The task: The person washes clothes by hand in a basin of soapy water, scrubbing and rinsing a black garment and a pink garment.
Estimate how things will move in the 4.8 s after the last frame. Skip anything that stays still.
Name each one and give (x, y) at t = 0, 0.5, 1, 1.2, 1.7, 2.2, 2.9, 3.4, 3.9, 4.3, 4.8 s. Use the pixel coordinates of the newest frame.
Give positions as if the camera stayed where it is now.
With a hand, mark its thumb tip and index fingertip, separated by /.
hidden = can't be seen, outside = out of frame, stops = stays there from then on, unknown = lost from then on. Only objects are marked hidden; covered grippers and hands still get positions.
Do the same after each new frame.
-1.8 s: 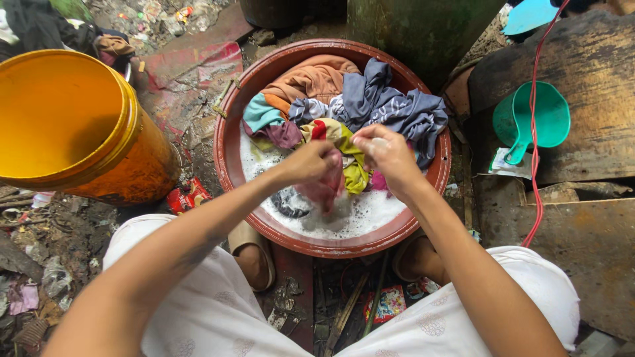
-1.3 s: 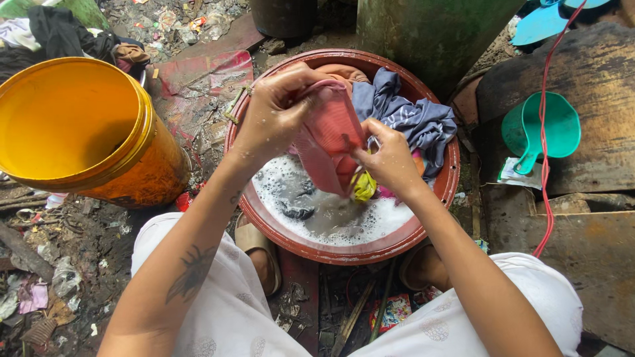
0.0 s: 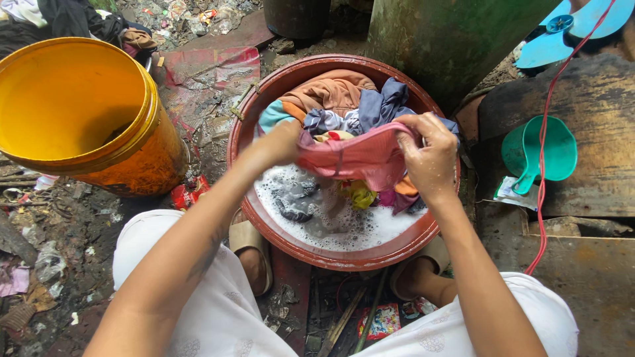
pink ribbed garment: (357, 156) (375, 166) (364, 157) (363, 158) (373, 163) (320, 162) (325, 119) (331, 134) (381, 152) (367, 137) (380, 141)
left hand: (295, 152)/(294, 132) (357, 162)/(348, 144) (366, 193)/(371, 159) (374, 187)/(372, 146) (360, 194)/(350, 180) (340, 148)/(328, 138) (326, 109)/(343, 118) (340, 102)/(368, 109) (403, 196)/(397, 197) (394, 175)/(390, 179) (398, 185)/(394, 192)
right hand: (396, 129)/(397, 121) (396, 136)/(398, 127) (393, 134)/(395, 127) (385, 135)/(389, 130) (401, 132)/(406, 126) (340, 180)/(341, 170) (356, 235)/(360, 232) (359, 123)/(360, 102) (351, 146)/(377, 113) (382, 153)/(374, 131) (398, 134)/(376, 119)

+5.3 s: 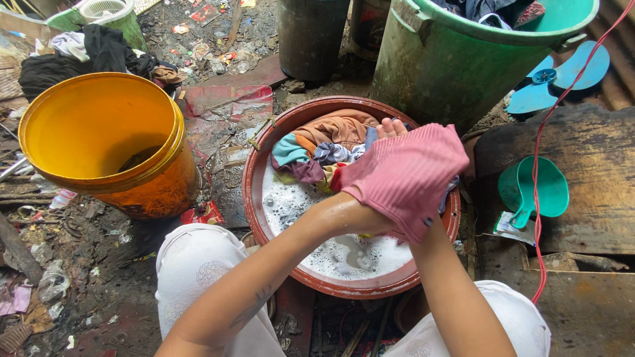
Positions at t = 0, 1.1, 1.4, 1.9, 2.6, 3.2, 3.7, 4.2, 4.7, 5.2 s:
pink ribbed garment: (407, 178) (378, 189) (381, 173) (376, 166) (368, 124) (350, 166) (350, 174) (360, 165) (344, 158) (353, 167)
left hand: (410, 220)/(415, 186) (407, 193)/(406, 187) (405, 183)/(403, 175) (397, 170)/(400, 169) (344, 128)/(363, 126) (354, 133)/(366, 122) (366, 152)/(381, 138) (376, 150)/(388, 145) (351, 155)/(357, 156) (357, 152)/(365, 136)
right hand: (424, 141)/(397, 120) (402, 171)/(388, 150) (399, 167)/(385, 150) (393, 178)/(380, 160) (409, 151)/(391, 138) (373, 158)/(369, 130) (371, 158)/(368, 134) (383, 168)/(374, 150) (392, 147)/(380, 125) (376, 152)/(372, 131)

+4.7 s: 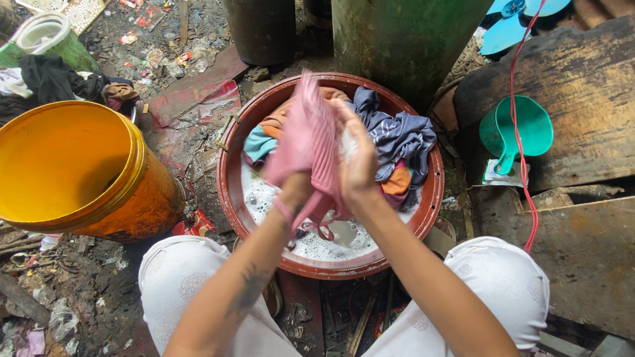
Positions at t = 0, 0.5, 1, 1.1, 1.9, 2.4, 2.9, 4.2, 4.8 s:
pink ribbed garment: (310, 147) (319, 155) (310, 138) (317, 138) (307, 166) (311, 173) (325, 167) (332, 169) (320, 159)
left hand: (316, 143)/(326, 141) (318, 139)/(326, 120) (328, 140)/(332, 130) (331, 140)/(334, 128) (320, 134)/(332, 121) (322, 139)/(342, 127) (335, 126)/(342, 127) (362, 143)/(364, 136) (324, 125)/(330, 115)
right hand: (352, 126)/(337, 105) (337, 135)/(331, 113) (329, 147)/(323, 128) (337, 141)/(327, 122) (313, 155)/(297, 132) (318, 148)/(309, 124) (353, 168)/(341, 151) (359, 147)/(343, 136) (340, 151)/(330, 135)

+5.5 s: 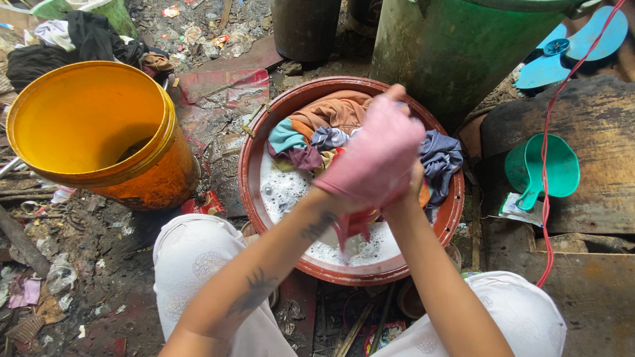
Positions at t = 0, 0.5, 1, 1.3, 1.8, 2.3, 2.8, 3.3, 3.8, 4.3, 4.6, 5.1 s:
pink ribbed garment: (375, 157) (371, 162) (357, 165) (353, 155) (366, 172) (383, 166) (344, 173) (353, 115) (347, 180) (342, 159) (386, 160) (360, 160)
left hand: (363, 134)/(354, 108) (376, 144)/(371, 128) (378, 152)/(375, 137) (374, 150)/(374, 138) (374, 164)/(379, 173) (367, 150)/(376, 160) (365, 152)/(373, 157) (329, 115)/(345, 113) (367, 141)/(374, 138) (354, 127)/(357, 118) (373, 152)/(375, 148) (370, 145)/(375, 141)
right hand: (400, 136)/(383, 123) (387, 150)/(374, 135) (382, 147)/(365, 132) (384, 150)/(372, 126) (398, 141)/(386, 118) (406, 143)/(385, 133) (368, 157)/(358, 134) (400, 147)/(385, 138) (373, 151)/(368, 126) (372, 154)/(369, 130) (390, 153)/(375, 138) (380, 165)/(367, 154)

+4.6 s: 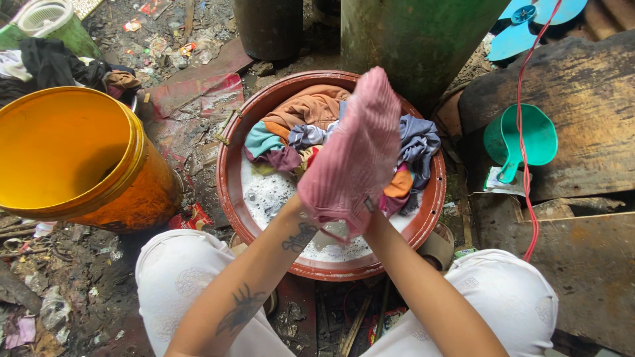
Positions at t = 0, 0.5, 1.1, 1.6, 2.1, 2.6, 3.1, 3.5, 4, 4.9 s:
pink ribbed garment: (355, 157) (330, 159) (315, 160) (292, 142) (331, 169) (313, 163) (379, 164) (332, 165) (338, 184) (323, 148)
left hand: (341, 150)/(344, 146) (337, 144)/(343, 138) (318, 110)/(329, 106) (259, 98)/(287, 96) (335, 135)/(360, 136) (297, 122)/(327, 136) (341, 145)/(363, 158) (333, 126)/(346, 140) (322, 128)/(324, 156) (288, 103)/(304, 112)
right hand: (357, 149)/(341, 136) (351, 162)/(337, 152) (357, 164)/(347, 161) (340, 133)/(326, 125) (337, 121)/(339, 143) (347, 129)/(328, 128) (344, 117)/(349, 139) (353, 119)/(367, 114) (353, 108)/(352, 125) (340, 146)/(336, 135)

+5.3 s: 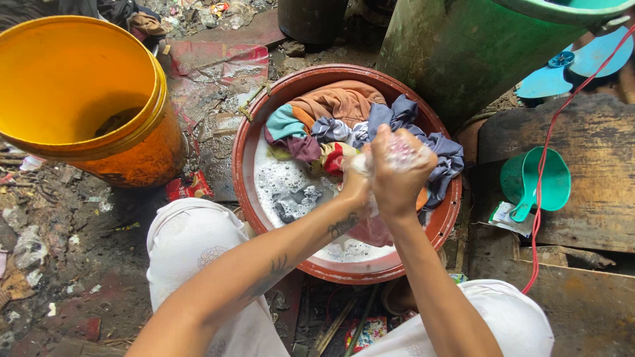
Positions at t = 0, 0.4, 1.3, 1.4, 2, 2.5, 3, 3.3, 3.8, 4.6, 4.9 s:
pink ribbed garment: (387, 169) (368, 173) (386, 173) (385, 183) (363, 150) (384, 165) (362, 171) (378, 185) (384, 181) (365, 151) (392, 171)
left hand: (373, 150)/(382, 158) (372, 141)/(365, 102) (385, 152)/(395, 160) (391, 149)/(402, 157) (371, 103)/(383, 99) (369, 145)/(386, 154) (365, 144)/(364, 115) (406, 155)/(403, 144) (401, 154)/(399, 162) (366, 85)/(378, 99) (396, 130)/(400, 157)
right hand: (386, 126)/(388, 155) (414, 130)/(409, 145) (395, 123)/(397, 155) (393, 127)/(401, 157) (400, 155)/(387, 154) (394, 119)/(391, 152) (411, 146)/(405, 154) (409, 156)/(400, 156) (394, 111)/(393, 144) (396, 166)/(393, 152) (397, 125)/(402, 147)

